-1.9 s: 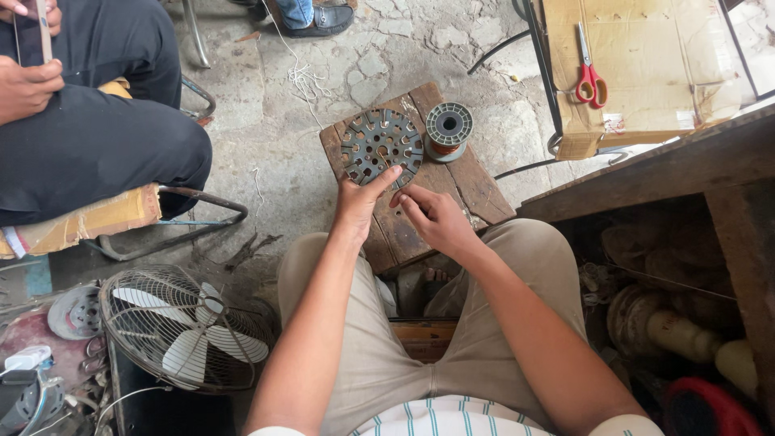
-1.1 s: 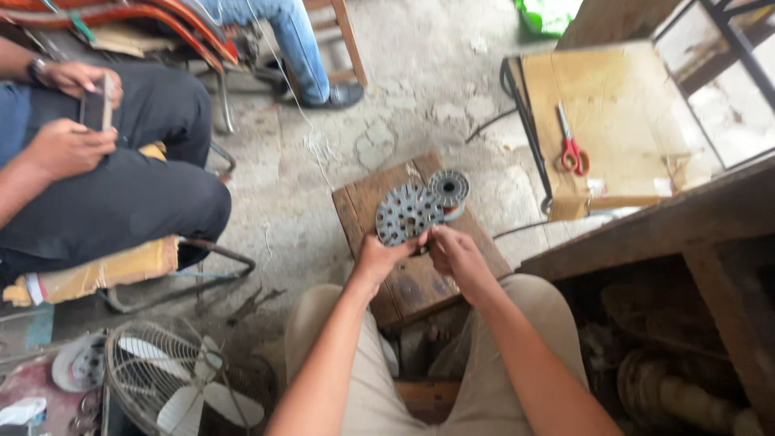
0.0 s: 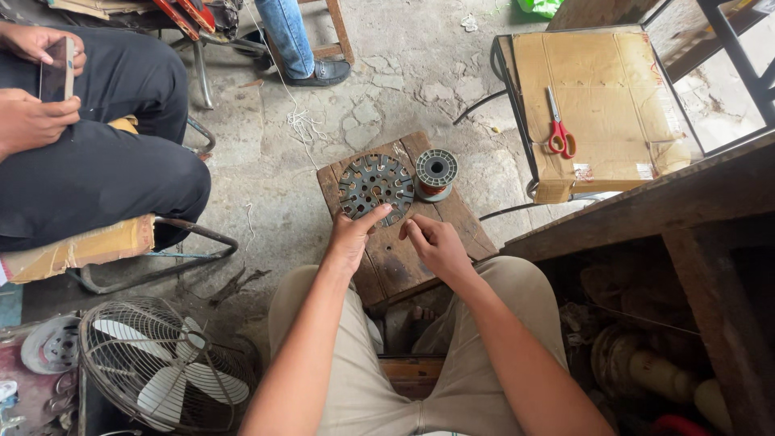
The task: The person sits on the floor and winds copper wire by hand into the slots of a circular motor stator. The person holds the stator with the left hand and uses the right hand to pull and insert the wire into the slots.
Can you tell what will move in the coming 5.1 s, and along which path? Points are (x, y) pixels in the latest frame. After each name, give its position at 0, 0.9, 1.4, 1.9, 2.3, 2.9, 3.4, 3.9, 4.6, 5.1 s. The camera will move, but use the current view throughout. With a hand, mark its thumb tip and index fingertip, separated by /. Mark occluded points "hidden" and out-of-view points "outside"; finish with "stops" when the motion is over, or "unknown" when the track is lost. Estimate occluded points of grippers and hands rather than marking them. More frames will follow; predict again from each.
round slotted metal stator: (375, 189) (399, 198) (396, 198) (384, 188) (377, 185) (378, 185) (394, 193) (388, 190) (378, 186) (394, 192)
thin copper wire strand: (403, 222) (409, 234) (398, 237) (387, 231) (387, 230) (392, 227) (416, 207) (415, 210) (402, 214) (398, 232)
left hand: (386, 211)/(380, 199) (404, 220)/(404, 213) (402, 218)/(401, 213) (393, 209)/(392, 202) (389, 208)/(385, 197) (387, 207)/(383, 197) (397, 210)/(400, 206) (398, 217)/(393, 204) (384, 208)/(381, 199) (400, 217)/(400, 210)
right hand: (408, 224)/(406, 237) (406, 231)/(410, 251) (398, 237)/(397, 257) (391, 240)/(392, 240) (393, 238)/(387, 239) (398, 234)/(391, 241) (422, 206)/(404, 218) (420, 207)/(412, 226) (409, 215)/(400, 231) (397, 236)/(401, 251)

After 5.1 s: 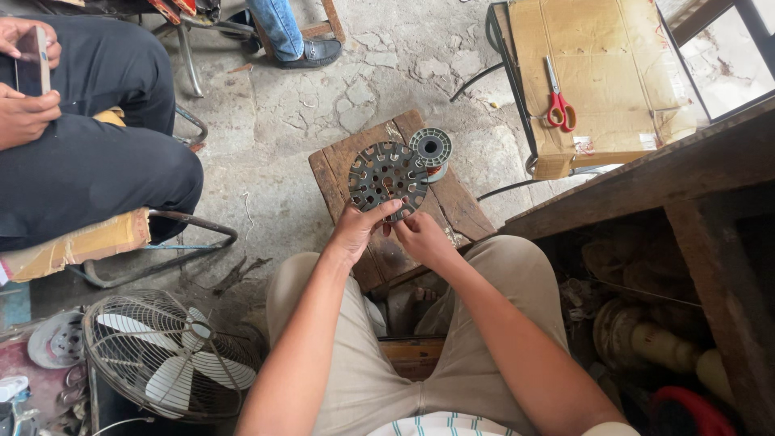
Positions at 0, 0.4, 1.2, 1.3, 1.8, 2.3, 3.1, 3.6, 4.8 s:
round slotted metal stator: (387, 179) (374, 174) (391, 180) (391, 180) (379, 178) (371, 176) (387, 182) (370, 174) (373, 177)
thin copper wire strand: (395, 220) (386, 218) (412, 191) (412, 190) (406, 201) (400, 206) (392, 223) (386, 216) (403, 205)
left hand: (395, 205)/(395, 198) (385, 198)/(381, 185) (398, 197)/(402, 194) (401, 200)/(403, 195) (388, 202)/(384, 190) (380, 198)/(376, 187) (393, 204)/(393, 199) (381, 197)/(376, 184) (380, 197)/(378, 186)
right hand: (395, 224)/(399, 240) (390, 226)/(388, 234) (418, 192)/(403, 208) (420, 190)/(405, 206) (409, 202)/(404, 222) (402, 207)/(400, 224) (392, 223)/(394, 242) (392, 221)/(385, 227) (404, 207)/(401, 224)

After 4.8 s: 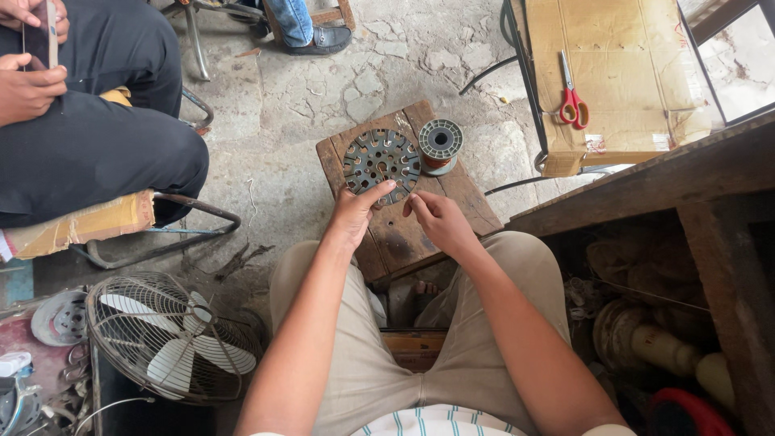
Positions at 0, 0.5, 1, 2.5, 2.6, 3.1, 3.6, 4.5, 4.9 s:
round slotted metal stator: (381, 166) (384, 166) (391, 168) (385, 167) (384, 167) (390, 165) (395, 172) (404, 182) (405, 182)
thin copper wire strand: (411, 195) (413, 193) (406, 206) (397, 208) (396, 207) (405, 193) (417, 194) (414, 204) (415, 204)
left hand: (388, 187)/(386, 176) (389, 186)/(387, 176) (396, 188)/(398, 180) (394, 188)/(392, 177) (394, 188)/(392, 176) (396, 185)/(395, 177) (408, 194)/(403, 192) (416, 196)/(408, 201) (417, 196)/(411, 197)
right hand: (412, 197)/(408, 214) (411, 195)/(409, 200) (403, 200)/(401, 214) (401, 211)/(393, 218) (401, 211)/(393, 217) (413, 195)/(398, 201) (423, 194)/(411, 198) (420, 206)/(411, 210) (420, 205)/(411, 211)

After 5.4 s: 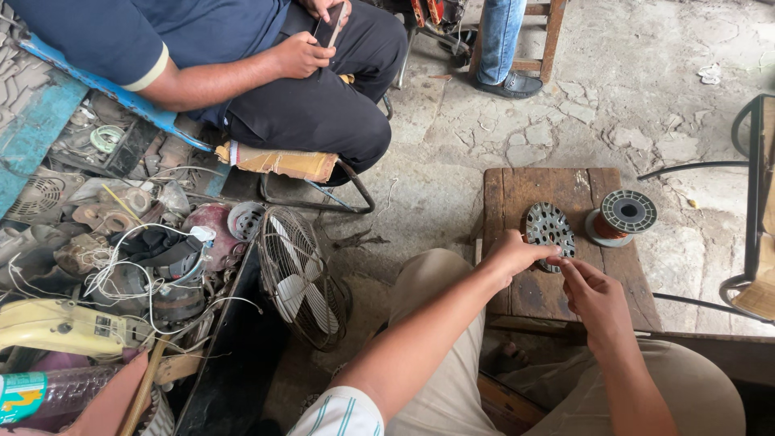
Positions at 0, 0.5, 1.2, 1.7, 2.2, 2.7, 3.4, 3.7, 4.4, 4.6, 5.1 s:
round slotted metal stator: (550, 235) (548, 235) (546, 231) (560, 232) (556, 225) (559, 212) (555, 202) (570, 212) (572, 208) (560, 198) (548, 199)
thin copper wire strand: (559, 259) (560, 260) (570, 262) (594, 262) (599, 254) (600, 248) (565, 249) (568, 258) (551, 257) (552, 246) (557, 246)
left hand: (557, 252)/(551, 251) (555, 250)/(547, 252) (555, 251)/(549, 248) (564, 255)/(562, 244) (557, 250)/(555, 238) (560, 243)/(558, 220) (558, 230)/(555, 211) (566, 239)/(567, 223) (571, 236)/(571, 224) (563, 227)/(560, 209) (552, 222)/(546, 210)
right hand: (565, 264)/(551, 262) (569, 265)/(552, 261) (579, 265)/(560, 260) (607, 266)/(582, 261) (610, 258)/(586, 254) (611, 251)/(587, 257) (570, 252)/(560, 270) (566, 255)/(557, 264) (554, 255)/(542, 275) (556, 252)/(541, 264) (564, 251)/(547, 255)

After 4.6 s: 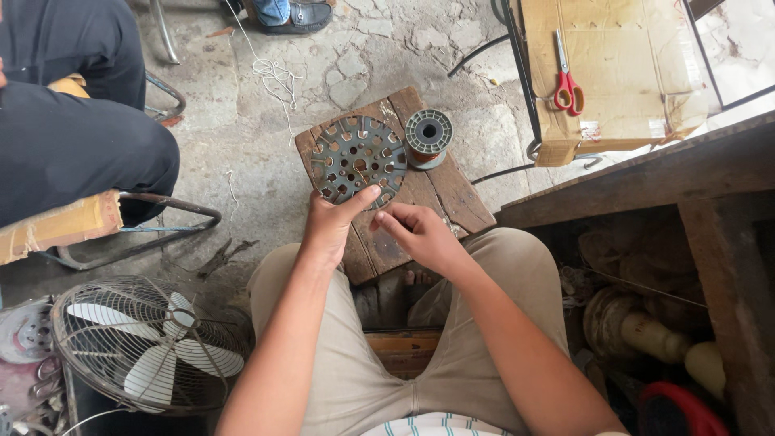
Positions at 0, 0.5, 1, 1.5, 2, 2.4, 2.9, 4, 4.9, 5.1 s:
round slotted metal stator: (358, 162) (352, 165) (354, 168) (377, 173) (368, 168) (361, 165) (365, 168) (396, 184) (373, 168) (368, 165)
thin copper wire strand: (377, 212) (378, 214) (380, 215) (414, 182) (410, 187) (403, 193) (409, 192) (416, 222) (385, 217) (386, 216)
left hand: (373, 193)/(366, 172) (365, 189)/(359, 174) (366, 188)/(360, 176) (387, 196)/(383, 181) (382, 198)/(373, 178) (376, 194)/(368, 175) (378, 196)/(371, 176) (399, 214)/(397, 194) (382, 196)/(378, 182) (379, 193)/(373, 177)
right hand: (380, 219)/(376, 234) (385, 217)/(375, 225) (388, 220)/(377, 230) (426, 183)/(397, 190) (420, 186)/(407, 207) (407, 197)/(403, 219) (413, 194)/(406, 215) (402, 217)/(400, 219) (389, 228)/(383, 230) (392, 227)/(384, 228)

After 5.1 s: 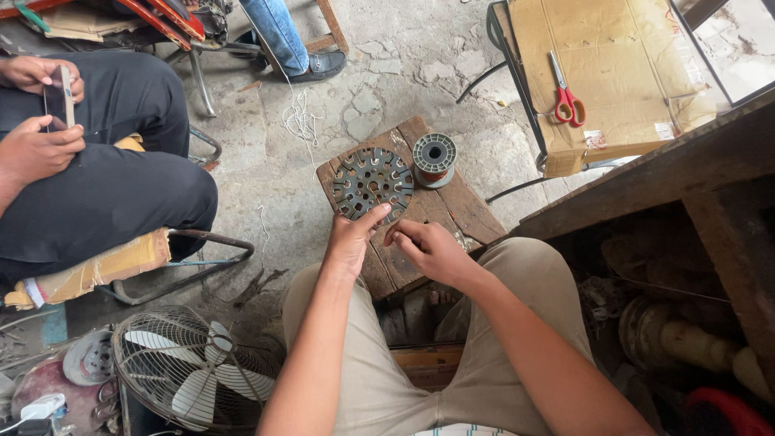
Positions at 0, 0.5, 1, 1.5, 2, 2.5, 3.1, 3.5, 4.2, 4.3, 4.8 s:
thin copper wire strand: (391, 230) (394, 227) (404, 213) (411, 206) (407, 213) (406, 214) (400, 229) (398, 232) (401, 228) (400, 228) (390, 231)
left hand: (384, 210)/(379, 196) (384, 209)/(379, 195) (390, 211)/(388, 199) (392, 215)/(385, 197) (382, 211)/(376, 193) (383, 211)/(379, 195) (395, 214)/(394, 205) stops
right hand: (397, 239)/(390, 242) (401, 236)/(394, 243) (406, 213)/(394, 227) (413, 208)/(404, 223) (409, 216)/(407, 231) (406, 215)/(398, 229) (401, 233)/(401, 239) (398, 235)/(398, 242) (402, 220)/(405, 240) (401, 223)/(404, 242) (393, 231)/(396, 251)

